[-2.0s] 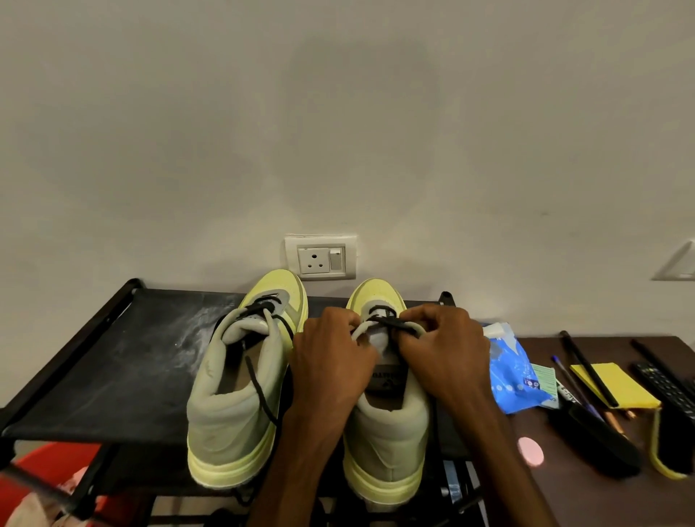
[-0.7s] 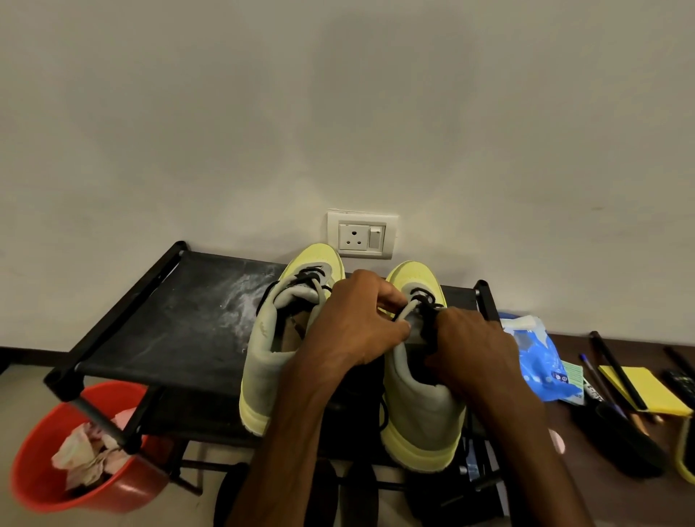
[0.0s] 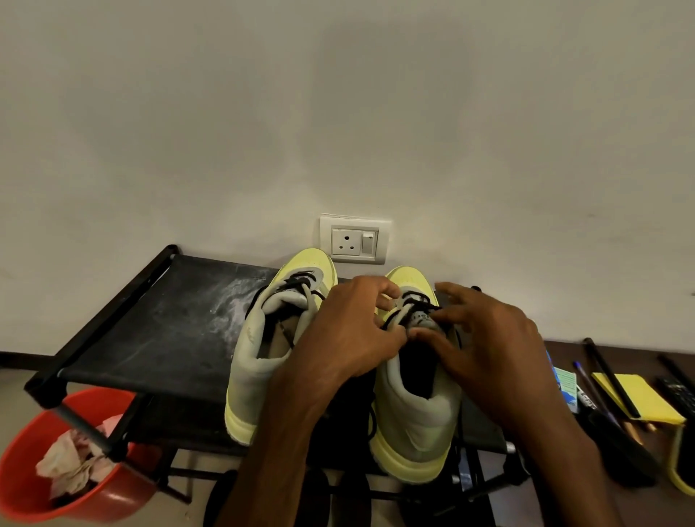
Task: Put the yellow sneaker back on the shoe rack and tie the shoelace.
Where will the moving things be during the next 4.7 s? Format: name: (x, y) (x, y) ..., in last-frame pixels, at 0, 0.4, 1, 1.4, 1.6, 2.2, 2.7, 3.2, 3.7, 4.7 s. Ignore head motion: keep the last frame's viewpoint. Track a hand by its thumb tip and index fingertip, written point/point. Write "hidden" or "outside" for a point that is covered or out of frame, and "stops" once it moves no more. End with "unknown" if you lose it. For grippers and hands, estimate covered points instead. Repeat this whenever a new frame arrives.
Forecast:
left hand: (408, 329)/(402, 286) (409, 326)/(411, 297) (427, 334)/(412, 302) (418, 305)/(418, 270) (399, 299)/(412, 289) (408, 301)/(414, 296) (411, 302)/(423, 299) (401, 293)/(411, 294) (412, 301)/(419, 298) (403, 294)/(405, 296)
right hand: (410, 330)/(419, 328) (425, 329)/(431, 318) (436, 327)/(438, 308) (469, 308)/(454, 295) (457, 317)/(448, 312) (453, 317)/(440, 307) (453, 317)/(447, 318) (441, 319)/(434, 309) (447, 318)/(440, 309) (432, 302)/(431, 305)

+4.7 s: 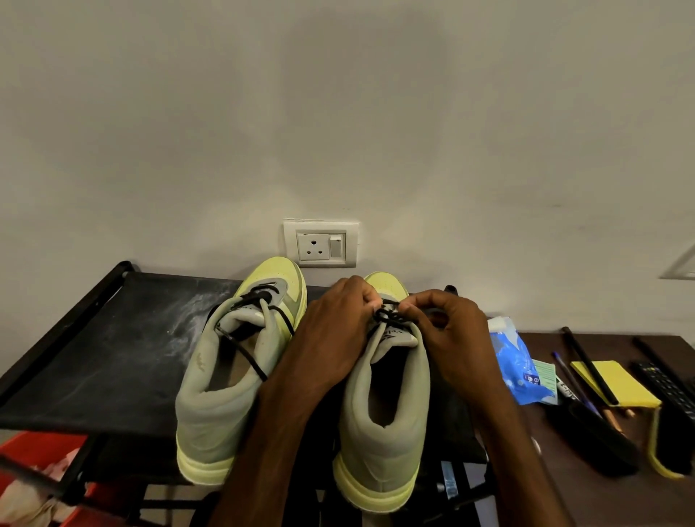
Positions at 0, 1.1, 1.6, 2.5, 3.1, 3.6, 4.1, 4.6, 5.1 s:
left hand: (370, 299)/(373, 301) (369, 291)/(369, 293) (363, 294)/(369, 292) (338, 306)/(354, 330) (383, 311)/(377, 325) (385, 303)/(377, 326) (339, 250)/(357, 284) (373, 273)/(361, 277) (381, 314)/(359, 288)
right hand: (403, 305)/(402, 308) (405, 308)/(393, 296) (420, 313)/(408, 315) (446, 312)/(433, 323) (431, 329)/(418, 330) (429, 325)/(417, 327) (445, 294)/(434, 314) (421, 317)/(415, 326) (418, 320)/(421, 310)

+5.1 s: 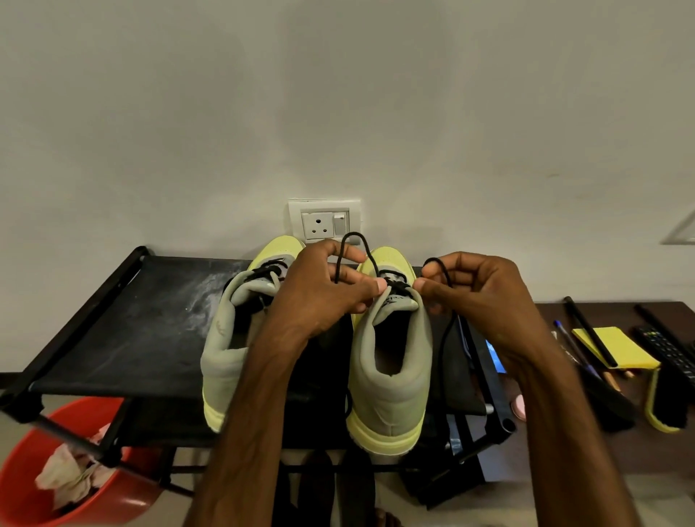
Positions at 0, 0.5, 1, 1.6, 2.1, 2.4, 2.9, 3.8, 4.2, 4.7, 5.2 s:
black shoelace: (396, 284) (367, 267) (354, 265) (355, 262) (357, 266) (356, 266) (354, 267) (380, 277) (393, 274) (397, 246) (399, 272)
left hand: (385, 281)/(363, 260) (381, 276)/(343, 241) (375, 273)/(333, 241) (369, 270)/(333, 234) (375, 277)/(338, 240) (376, 274)/(337, 243) (373, 275)/(339, 243) (369, 275)/(368, 279) (371, 276)/(369, 289) (359, 244)/(346, 265) (362, 269)/(366, 290)
right hand: (420, 286)/(423, 277) (382, 331)/(388, 306) (378, 289)/(387, 280) (400, 302)/(397, 280) (379, 313)/(387, 289) (381, 290)/(395, 286) (397, 310)/(401, 285) (434, 303)/(421, 300) (427, 283)/(434, 305) (445, 234)/(466, 270) (455, 265)/(438, 290)

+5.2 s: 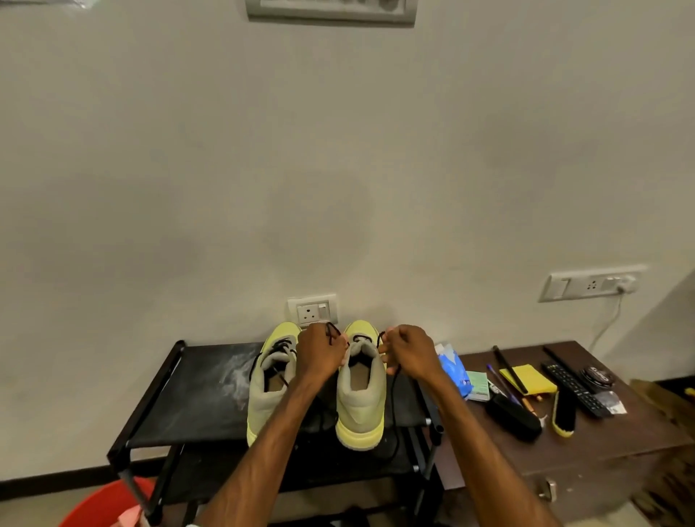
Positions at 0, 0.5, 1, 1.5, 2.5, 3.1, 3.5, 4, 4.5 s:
black shoelace: (362, 339) (360, 323) (370, 249) (369, 227) (369, 227) (369, 237) (370, 248) (368, 267) (364, 269)
left hand: (341, 339)/(344, 352) (330, 278)/(335, 284) (365, 158)/(365, 162) (371, 125)/(367, 126) (389, 109)/(377, 110) (328, 136)/(318, 143) (323, 276)/(319, 280) (368, 284)/(362, 291) (371, 276)/(366, 275)
right hand: (393, 331)/(385, 347) (387, 278)/(382, 300) (386, 172)/(381, 191) (385, 145)/(399, 135) (378, 142)/(374, 143) (368, 231)/(364, 230) (378, 225)/(373, 223) (366, 232)/(356, 232) (356, 233)/(348, 230)

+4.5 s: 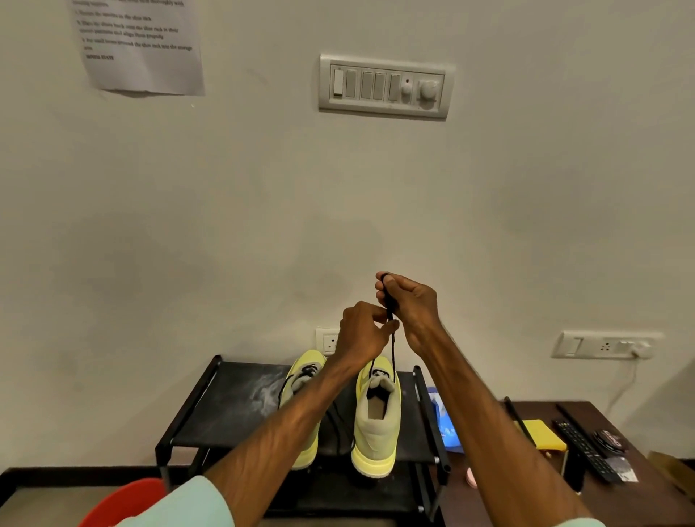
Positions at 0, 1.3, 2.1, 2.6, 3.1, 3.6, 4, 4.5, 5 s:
black shoelace: (390, 311) (392, 354) (398, 365) (380, 398) (384, 395) (378, 397) (381, 392) (382, 386) (384, 378)
left hand: (395, 317)/(391, 316) (390, 346)/(392, 346) (389, 361)/(391, 361) (382, 387)/(370, 388) (382, 394)/(368, 382) (368, 397)/(383, 395) (373, 400)/(378, 402) (381, 403)/(383, 407) (382, 385)/(384, 383)
right hand: (386, 281)/(380, 277) (389, 365)/(380, 357) (391, 364)/(388, 362) (372, 398)/(367, 395) (376, 400)/(377, 402) (386, 393)/(388, 396) (385, 395)/(384, 396) (388, 394)/(382, 397) (380, 397)/(398, 384)

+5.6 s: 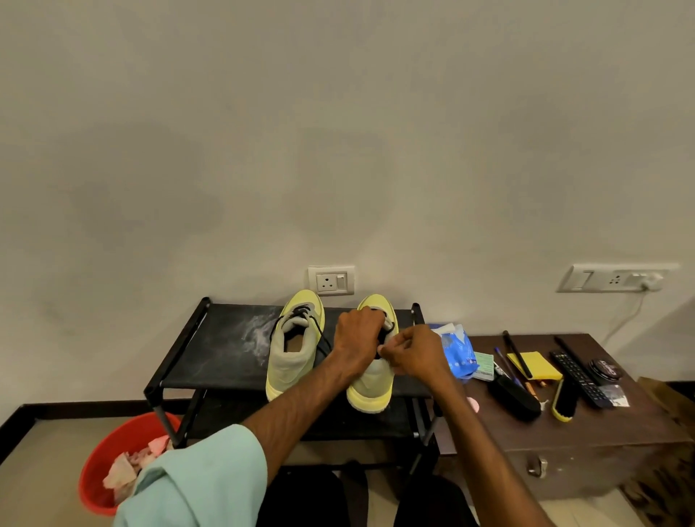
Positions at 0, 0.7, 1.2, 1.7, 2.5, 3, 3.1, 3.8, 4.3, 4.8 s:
black shoelace: (384, 329) (378, 318) (377, 316) (381, 320) (378, 322) (365, 319) (365, 319) (365, 319) (365, 319) hidden
left hand: (384, 332)/(379, 324) (371, 332)/(366, 306) (370, 329)/(363, 317) (368, 319)/(369, 318) (365, 331)/(366, 314) (307, 324)/(316, 315) (291, 325)/(295, 313) (277, 349)/(271, 341) (282, 312)/(281, 317) (279, 313)/(265, 326)
right hand: (382, 348)/(391, 354) (382, 329)/(397, 315) (376, 334)/(389, 327) (379, 324)/(390, 319) (375, 332)/(387, 319) (352, 329)/(353, 308) (341, 326)/(336, 311) (305, 340)/(315, 337) (312, 323)/(317, 328) (314, 312)/(323, 319)

